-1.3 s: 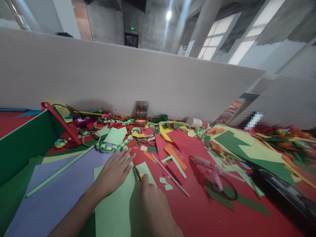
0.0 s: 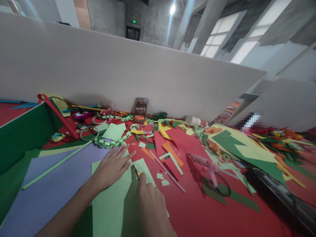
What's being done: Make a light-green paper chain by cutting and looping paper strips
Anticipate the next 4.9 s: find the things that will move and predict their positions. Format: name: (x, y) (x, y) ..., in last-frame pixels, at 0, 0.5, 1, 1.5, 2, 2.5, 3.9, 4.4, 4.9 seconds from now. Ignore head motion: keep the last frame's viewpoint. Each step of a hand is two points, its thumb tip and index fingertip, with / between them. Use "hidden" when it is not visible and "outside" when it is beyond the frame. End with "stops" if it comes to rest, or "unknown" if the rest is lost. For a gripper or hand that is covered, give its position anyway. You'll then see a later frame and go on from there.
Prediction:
yellow utility knife: (139, 177) (141, 181) (143, 189) (146, 189) (145, 191) (143, 191) (172, 203) (170, 207) (168, 211)
large light-green paper sheet: (120, 201) (120, 203) (120, 205) (120, 204) (123, 204) (122, 205) (126, 207) (127, 200) (113, 202)
left hand: (129, 162)/(136, 152) (129, 162)/(136, 152) (128, 161)/(136, 152) (128, 159)/(133, 150) (134, 171)/(143, 162) (139, 170)/(142, 160) (133, 165)/(134, 154) (110, 166)/(111, 163) (119, 155)/(126, 146)
right hand: (144, 185)/(141, 183) (151, 191)/(143, 189) (154, 201)/(146, 195) (153, 201)/(149, 198) (151, 201)/(144, 178) (155, 208)/(145, 181) (171, 204)/(163, 198) unknown

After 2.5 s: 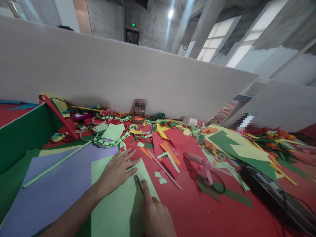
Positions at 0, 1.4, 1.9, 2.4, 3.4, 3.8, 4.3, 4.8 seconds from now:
yellow utility knife: (142, 189) (168, 198) (167, 202) (165, 206) (145, 188) (143, 188) (148, 187) (156, 189)
large light-green paper sheet: (121, 201) (125, 204) (126, 197) (112, 198) (110, 199) stops
left hand: (138, 169)/(140, 159) (132, 164)/(132, 153) (109, 165)/(110, 162) (119, 154)/(125, 146) (134, 175)/(141, 163) stops
right hand: (153, 205)/(143, 180) (168, 200)/(161, 195) unknown

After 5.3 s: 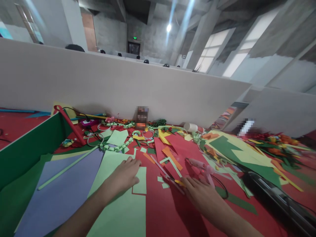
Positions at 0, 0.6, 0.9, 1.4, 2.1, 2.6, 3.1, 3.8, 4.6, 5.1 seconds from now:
yellow utility knife: (180, 183) (187, 189) stops
short light-green paper strip: (140, 181) (142, 170) (145, 167) (142, 169) (142, 169) (148, 168) (145, 170) (142, 167) (141, 171) (142, 174)
left hand: (136, 178)/(140, 170) (140, 173)/(142, 159) (140, 166)/(135, 168) (135, 164)/(137, 167) (140, 168)/(139, 166) (145, 173)/(143, 178) (145, 173)/(142, 182) (137, 165)/(139, 163) (140, 170)/(140, 169) (141, 172)/(141, 171)
right hand: (186, 185)/(183, 186) (143, 172)/(142, 170) (146, 165)/(145, 166) (150, 164)/(145, 167) (144, 167)/(141, 165) (141, 167)/(142, 171) (160, 155)/(156, 161) (150, 165)/(145, 163) (147, 167)/(144, 169) (145, 169)/(142, 171)

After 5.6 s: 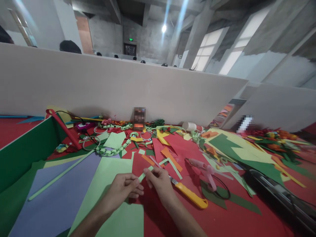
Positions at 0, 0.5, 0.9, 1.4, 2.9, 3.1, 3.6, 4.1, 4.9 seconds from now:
short light-green paper strip: (144, 175) (144, 172) (148, 173) (139, 179) (134, 173) (133, 176) (133, 176) (133, 176) (144, 174)
left hand: (143, 178)/(141, 183) (144, 177)/(141, 185) (146, 180)/(144, 188) (143, 179)/(141, 194) (139, 173)/(135, 184) (135, 169)/(131, 179) (121, 156)/(125, 157) (133, 168)/(136, 171) (143, 179)/(141, 189)
right hand: (144, 167)/(149, 181) (142, 168)/(148, 179) (148, 165)/(152, 177) (141, 172)/(139, 172) (135, 177)/(132, 187) (134, 178)/(131, 187) (134, 180)/(129, 188) (133, 181)/(129, 191) (141, 171)/(143, 184)

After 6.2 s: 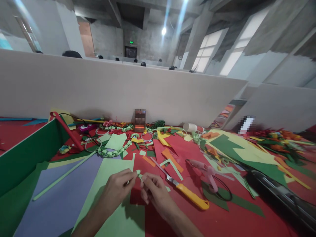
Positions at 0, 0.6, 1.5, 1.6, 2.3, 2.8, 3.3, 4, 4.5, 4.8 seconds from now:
left hand: (137, 176)/(139, 184) (137, 186)/(143, 187) (140, 179)/(142, 187) (138, 178)/(140, 187) (136, 181)/(144, 184) (140, 180)/(145, 184) (139, 182)/(144, 185) (140, 180)/(144, 186) stops
right hand: (142, 174)/(141, 187) (146, 173)/(146, 186) (139, 180)/(134, 171) (139, 180)/(134, 173) (142, 177)/(138, 189) (144, 175)/(138, 190) (142, 175)/(139, 187) (145, 174)/(142, 188) stops

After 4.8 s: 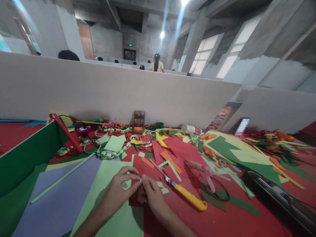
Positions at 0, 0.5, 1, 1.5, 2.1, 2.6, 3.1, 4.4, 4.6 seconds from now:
short light-green paper strip: (141, 180) (138, 177) (133, 173) (136, 176) (137, 173) (137, 176) (137, 177) (139, 173) (139, 172)
light-green paper chain: (112, 155) (112, 155) (112, 155) (112, 155) (109, 152) (111, 156) (114, 157) (117, 162) (118, 161)
left hand: (138, 180)/(141, 181) (136, 174)/(135, 180) (134, 170)/(134, 164) (138, 178)/(135, 169) (129, 146)/(129, 144) (129, 162)/(130, 159) (132, 171)/(135, 166) (138, 177)/(139, 172) (139, 179)/(137, 174)
right hand: (144, 175)/(141, 187) (143, 173)/(143, 177) (141, 177)/(140, 180) (142, 174)/(141, 171) (144, 172)/(143, 171) (146, 170)/(143, 173) (146, 169)/(144, 176) (141, 176)/(140, 174) (140, 178)/(138, 176)

